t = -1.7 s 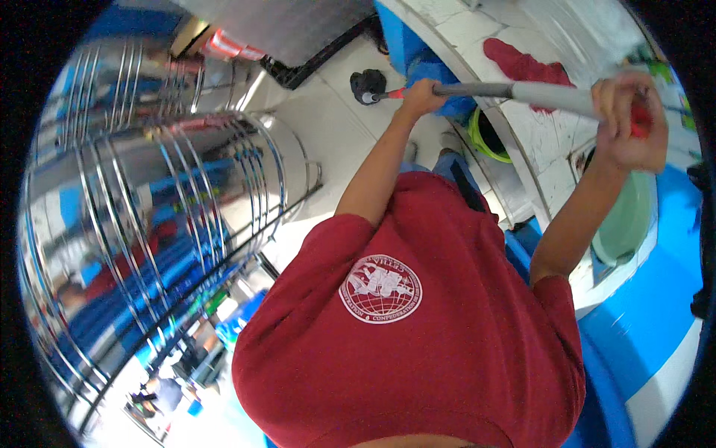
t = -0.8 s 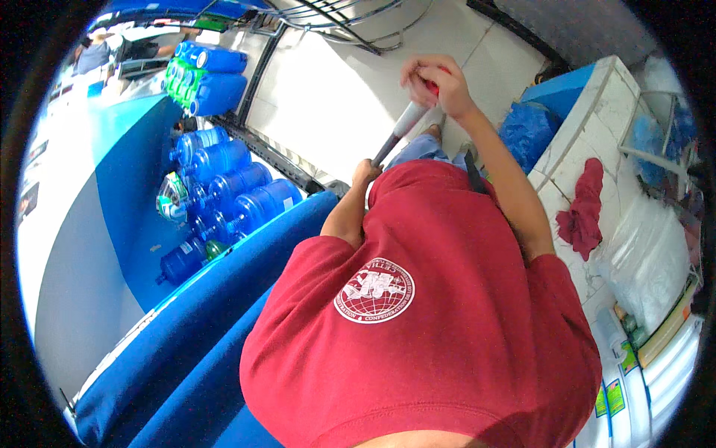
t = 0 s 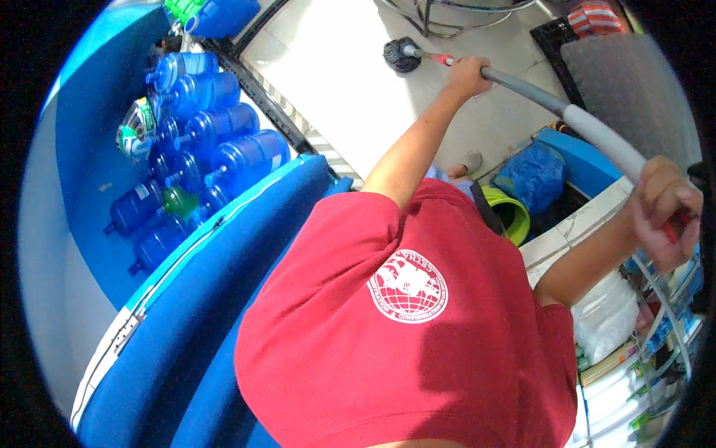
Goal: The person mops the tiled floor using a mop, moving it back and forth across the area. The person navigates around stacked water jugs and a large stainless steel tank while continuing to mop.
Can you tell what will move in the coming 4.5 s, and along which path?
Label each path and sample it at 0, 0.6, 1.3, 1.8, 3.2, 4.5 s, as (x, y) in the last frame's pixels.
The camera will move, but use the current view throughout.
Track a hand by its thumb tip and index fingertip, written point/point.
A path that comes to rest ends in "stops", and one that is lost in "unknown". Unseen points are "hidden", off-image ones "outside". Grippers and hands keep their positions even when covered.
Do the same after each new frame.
gray and red mop: (501, 78) (378, 104) (397, 48) (457, 56) (302, 20) (298, 4)
left hand: (489, 81)/(485, 74) (372, 107)/(369, 110) (422, 49)/(409, 46) (442, 70)/(432, 66) (335, 13)/(333, 11) outside/(338, 0)
right hand: (689, 237)/(682, 195) (523, 98)/(496, 94) (380, 185)/(387, 168) (632, 86)/(610, 71) (285, 93)/(272, 88) (258, 52)/(252, 50)

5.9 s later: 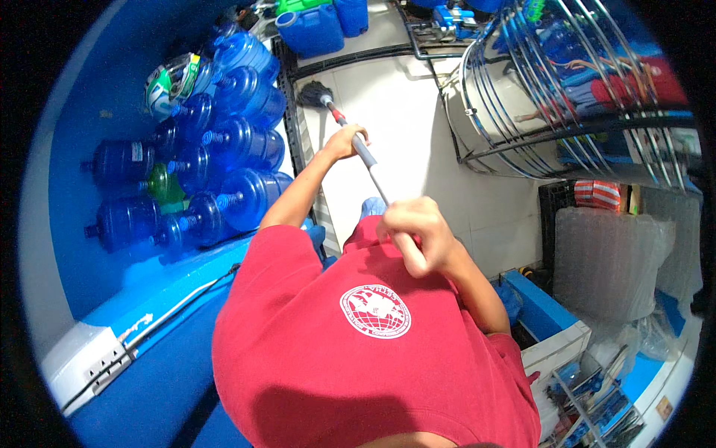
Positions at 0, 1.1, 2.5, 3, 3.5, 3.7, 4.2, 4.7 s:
gray and red mop: (364, 151) (519, 350) (473, 277) (461, 212) (500, 270) (503, 225) (511, 213) (507, 188)
left hand: (369, 146)/(364, 141) (497, 362)/(505, 346) (446, 239)/(451, 231) (453, 195)/(455, 187) (499, 244)/(484, 242) (498, 208)/(488, 203) (503, 197)/(489, 194) (489, 181)/(493, 178)
right hand: (402, 240)/(392, 241) (563, 446)/(571, 441) (496, 388)/(494, 388) (477, 274)/(467, 273) (512, 350)/(510, 344) (527, 282)/(518, 276) (538, 274)/(526, 267) (545, 246)/(531, 237)

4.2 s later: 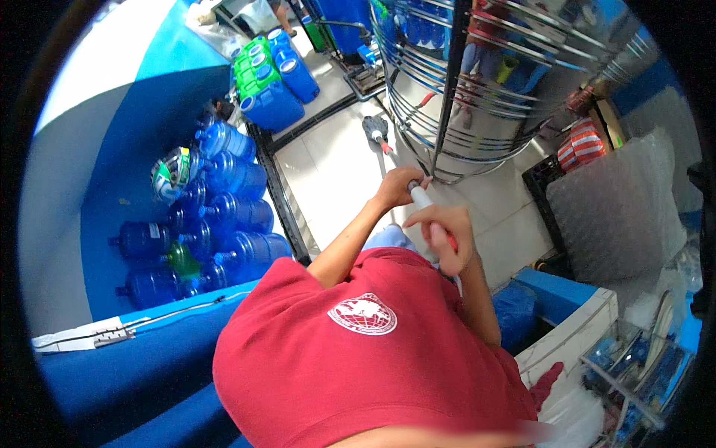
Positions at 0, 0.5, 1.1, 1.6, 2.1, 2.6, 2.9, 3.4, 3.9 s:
gray and red mop: (415, 189) (412, 170) (373, 141) (418, 270) (446, 266) (424, 291) (458, 291) (468, 326) (498, 366)
left hand: (428, 184)/(415, 187) (419, 177)/(423, 173) (395, 150)/(389, 150) (441, 259)/(437, 254) (443, 284)/(438, 277) (417, 300)/(416, 295) (458, 305)/(448, 299) (461, 332)/(460, 328) (485, 364)/(484, 357)
right hand: (432, 226)/(416, 225) (426, 194)/(411, 193) (381, 157)/(360, 153) (429, 353)/(395, 337) unknown

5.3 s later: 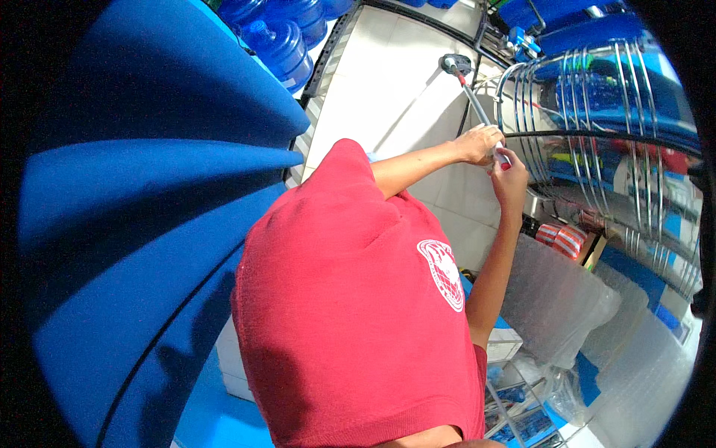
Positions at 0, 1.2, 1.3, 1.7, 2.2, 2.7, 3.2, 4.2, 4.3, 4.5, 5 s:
gray and red mop: (479, 110) (515, 168) (513, 171) (532, 209) (517, 192) (520, 107) (517, 130) (413, 82) (411, 84) (375, 137) (373, 201)
left hand: (490, 158)/(499, 146) (515, 178)/(509, 172) (512, 179)/(507, 175) (521, 211)/(519, 205) (501, 192)/(497, 185) (504, 117)/(497, 110) (495, 153)/(486, 149) (406, 90)/(400, 86) (405, 88)/(399, 85) (371, 139)/(368, 133) (366, 177)/(364, 184)
right hand: (492, 161)/(496, 153) (546, 203)/(554, 175) (549, 212)/(553, 186) (589, 281)/(594, 263) (573, 259)/(561, 256) (598, 180)/(586, 170) (652, 145)/(641, 137) (548, 38)/(526, 37) (545, 26)/(522, 25) (494, 50)/(470, 58) (490, 204)/(480, 207)

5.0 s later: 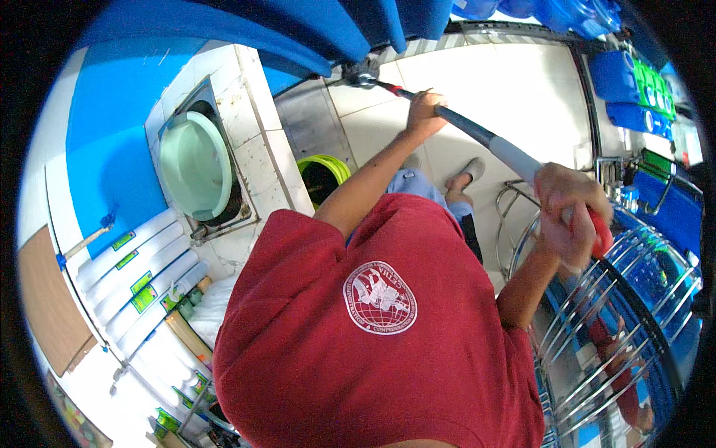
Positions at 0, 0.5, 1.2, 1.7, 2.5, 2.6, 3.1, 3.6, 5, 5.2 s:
gray and red mop: (451, 116) (524, 119) (628, 112) (656, 145) (629, 132) (616, 146) (500, 213) (494, 197) (587, 148) (587, 169)
left hand: (450, 109)/(441, 112) (525, 116)/(523, 111) (604, 116)/(610, 109) (619, 151)/(619, 148) (581, 128)/(582, 126) (569, 139)/(570, 136) (451, 191)/(452, 193) (455, 171)/(456, 171) (522, 137)/(518, 140) (531, 150)/(529, 152)
right hand: (575, 212)/(561, 205) (492, 193)/(507, 177) (641, 138)/(640, 132) unknown

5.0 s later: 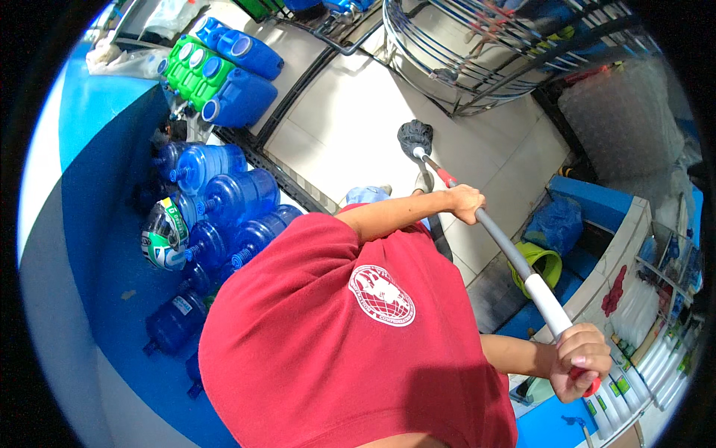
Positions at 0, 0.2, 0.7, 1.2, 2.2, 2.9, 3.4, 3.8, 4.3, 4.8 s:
gray and red mop: (489, 224) (497, 197) (448, 109) (459, 140) (424, 19) (405, 80) (388, 122) (372, 176) (371, 259) (485, 288)
left hand: (472, 217)/(473, 213) (469, 192)/(468, 188) (424, 113)/(425, 100) (450, 128)/(437, 133) (430, 39)/(425, 40) (412, 77)/(402, 79) (398, 117)/(391, 112) (395, 165)/(392, 160) (365, 224)/(361, 222) (471, 227)/(461, 226)
right hand: (588, 375)/(578, 359) (610, 321)/(605, 311) (518, 153)/(512, 152) (513, 244)/(502, 236) outside (411, 98)/(414, 99) (396, 190)/(391, 190) (317, 297)/(294, 294) (314, 379)/(297, 377) (490, 426)/(489, 432)

